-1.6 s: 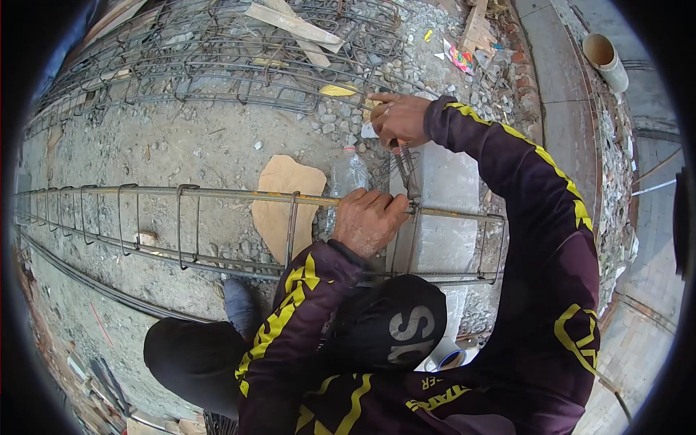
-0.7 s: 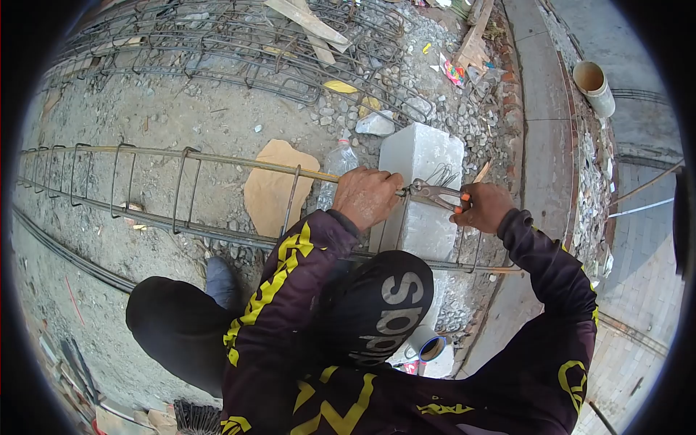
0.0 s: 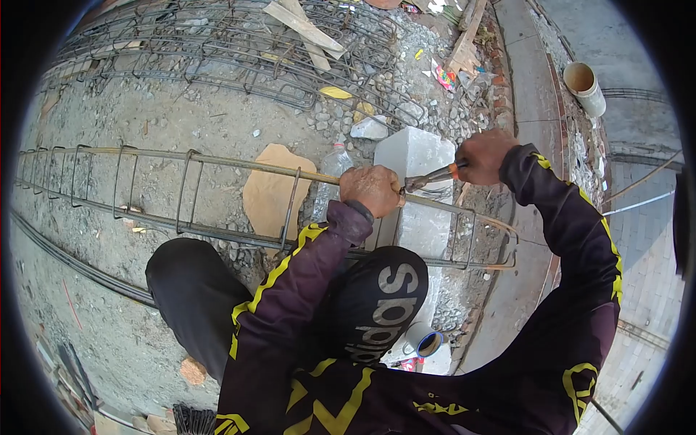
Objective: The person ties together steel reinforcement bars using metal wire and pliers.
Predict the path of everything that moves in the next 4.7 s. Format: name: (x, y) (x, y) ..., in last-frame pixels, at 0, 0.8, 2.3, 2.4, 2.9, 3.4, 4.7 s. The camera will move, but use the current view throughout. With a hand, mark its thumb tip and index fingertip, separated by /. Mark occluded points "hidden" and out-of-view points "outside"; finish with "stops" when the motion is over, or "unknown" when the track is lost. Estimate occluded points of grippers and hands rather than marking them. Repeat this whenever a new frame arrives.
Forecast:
pliers with black and orange handles: (446, 172) (448, 189) (447, 190) (445, 205) (442, 198) (434, 212) (431, 195)
left hand: (402, 203)/(393, 194) (405, 205)/(407, 215) (398, 197)/(399, 190) (398, 198)/(400, 192) (399, 197)/(402, 195) (398, 201)/(399, 200) (470, 209)/(470, 165)
right hand: (472, 178)/(471, 166) (475, 196)/(473, 176) (470, 200)/(474, 191) (459, 212)/(470, 212) (475, 211)/(465, 181) (438, 229)/(462, 251) (496, 207)/(495, 195)

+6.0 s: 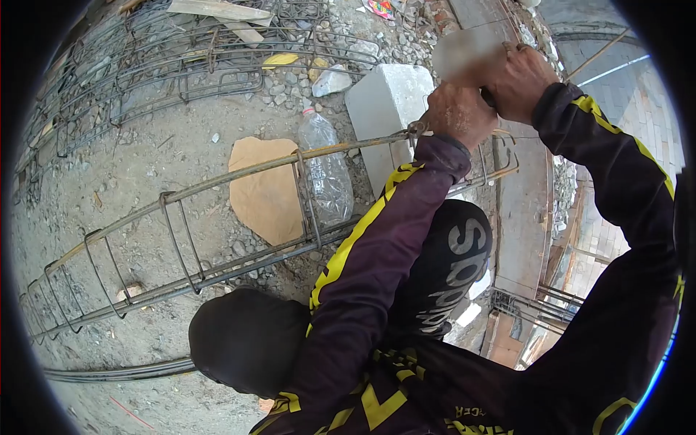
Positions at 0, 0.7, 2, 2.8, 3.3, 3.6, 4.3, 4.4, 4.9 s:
pliers with black and orange handles: (486, 96) (468, 97) (466, 153) (374, 174) stops
bundle of thin tie wire: hidden hidden (400, 99) (351, 119) (566, 221) (568, 231) (557, 198) (555, 195) (511, 190)
left hand: (486, 96)/(474, 79) (493, 107)/(475, 95) (413, 117)/(391, 77) (421, 147)/(417, 45) (600, 235)/(603, 203) (584, 222)/(582, 197) (564, 186)/(559, 188) (561, 185)/(556, 187) (528, 190)/(525, 185)
right hand: (493, 85)/(495, 70) (490, 94)/(498, 91) (498, 215)/(503, 210) (446, 216)/(442, 194) (605, 265)/(592, 247) (615, 253)/(607, 247) (558, 214)/(556, 205) (558, 213)/(555, 202) (516, 204)/(509, 201)

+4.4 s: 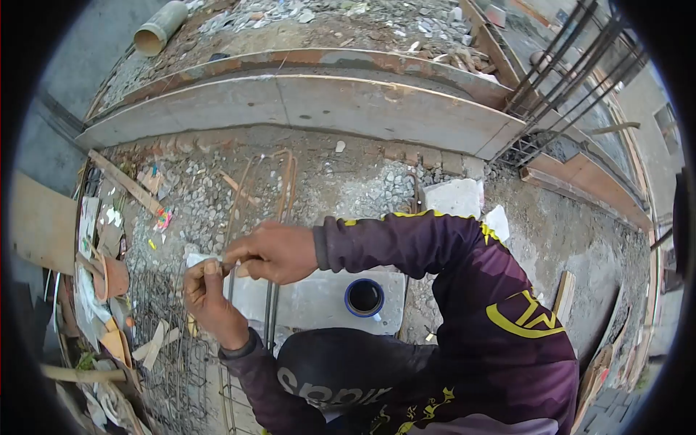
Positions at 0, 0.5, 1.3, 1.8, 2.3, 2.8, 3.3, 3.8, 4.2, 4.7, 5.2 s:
bundle of thin tie wire: (225, 268) (261, 254) (273, 266) (276, 261) (267, 266) (271, 262) (278, 261) (278, 263) (279, 261) (267, 263) (267, 254)
left hand: (208, 265)/(215, 267) (251, 254)/(246, 257) (254, 261)/(267, 261) (254, 263)/(269, 263) (252, 259)/(268, 261) (262, 254)/(272, 263) (261, 252)/(273, 261) (263, 251)/(271, 260) (263, 250)/(270, 259) (258, 251)/(268, 260) (273, 255)/(273, 268)
right hand: (244, 275)/(235, 268) (280, 254)/(278, 260) (288, 260)/(287, 265) (288, 261)/(282, 259) (277, 263)/(268, 253) (277, 263)/(274, 255) (288, 260)/(290, 261) (290, 262)/(291, 261) (291, 262)/(291, 260) (271, 252)/(264, 251) (269, 249)/(267, 248)

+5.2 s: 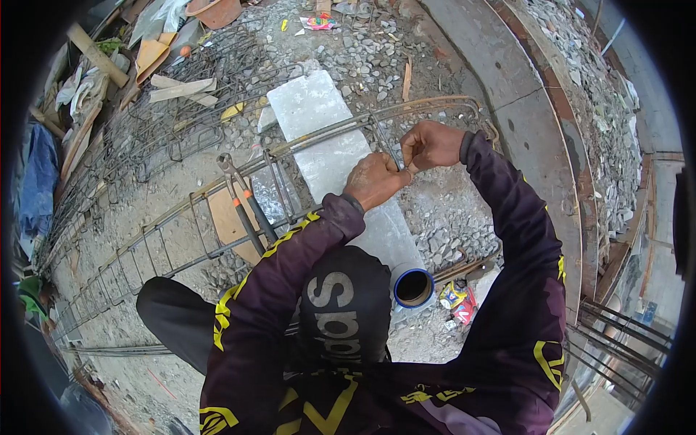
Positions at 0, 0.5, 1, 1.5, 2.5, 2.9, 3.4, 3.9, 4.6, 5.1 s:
pliers with black and orange handles: (242, 198) (242, 198) (242, 198) (242, 198) (242, 198) (242, 198) (242, 198) (242, 198) (242, 198) (320, 86)
bundle of thin tie wire: (405, 169) (396, 166) (397, 175) (396, 180) (404, 182) (403, 175) (417, 170) (411, 182) hidden hidden
left hand: (408, 177)/(390, 181) (406, 172)/(395, 181) (407, 168)/(398, 177) (409, 169)/(403, 176) (403, 169)/(397, 177) (402, 165)/(397, 177) (402, 162)/(399, 176) (405, 160)/(397, 176) (405, 161)/(396, 175) (400, 147)/(400, 170)
right hand: (413, 169)/(413, 166) (411, 158)/(408, 150) (425, 184)/(428, 177) (422, 193)/(420, 191) (420, 191)/(414, 191) (406, 187)/(400, 178) (412, 166)/(418, 165) (397, 191)/(394, 197) (230, 229)/(233, 169) (307, 150)/(314, 150)

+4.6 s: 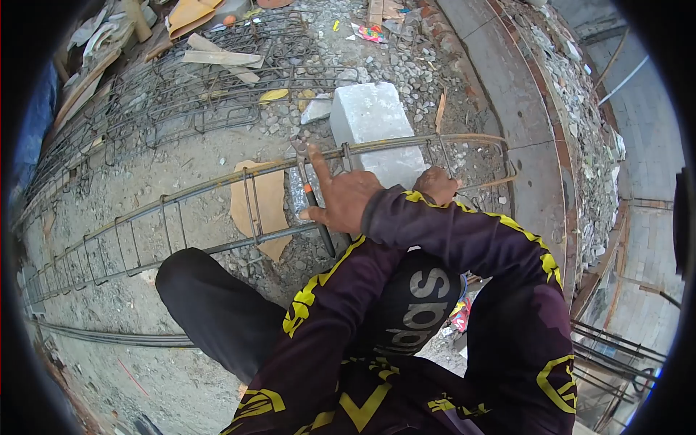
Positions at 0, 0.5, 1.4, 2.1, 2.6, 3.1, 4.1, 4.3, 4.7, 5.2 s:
pliers with black and orange handles: (309, 191) (477, 118) (492, 198) (489, 198) (486, 187) (480, 164) (498, 208) (495, 204) (494, 217) (492, 217)
left hand: (455, 182)/(443, 192) (457, 169)/(449, 188) stops
right hand: (313, 214)/(324, 152) (475, 164)/(459, 162) (526, 214)/(509, 204) (521, 206)/(513, 193) (527, 188)/(503, 165) (507, 135)/(486, 130) (526, 223)/(517, 200) (522, 220)/(518, 205) (509, 234)/(510, 231) (510, 239)/(506, 230)

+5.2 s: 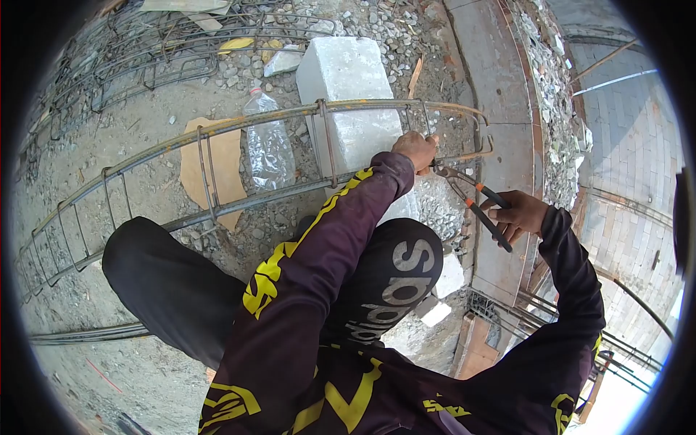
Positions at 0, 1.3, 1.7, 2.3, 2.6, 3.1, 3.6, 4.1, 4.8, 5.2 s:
pliers with black and orange handles: (473, 194) (472, 139) (476, 183) (496, 192) (455, 174) (500, 195) (456, 171) (478, 200) (486, 187) (471, 198)
bundle of thin tie wire: hidden hidden hidden hidden hidden hidden hidden hidden (435, 140) (419, 141)
left hand: (439, 138)/(423, 162) (433, 137)/(424, 155) (468, 216)/(495, 185) (480, 198)/(484, 183) (491, 209)/(498, 189) (495, 190)/(502, 175) (498, 202)/(497, 190) (440, 154)/(463, 143) (464, 156)/(459, 155) (458, 149)/(451, 152)
right hand: (493, 219)/(485, 208) (509, 125)/(494, 116) (492, 212)/(499, 219) (509, 198)/(513, 189) (499, 223)/(506, 224) (510, 191)/(519, 183) (513, 204)/(515, 202) (493, 221)/(490, 239) (501, 216)/(504, 203) (482, 223)/(477, 204)

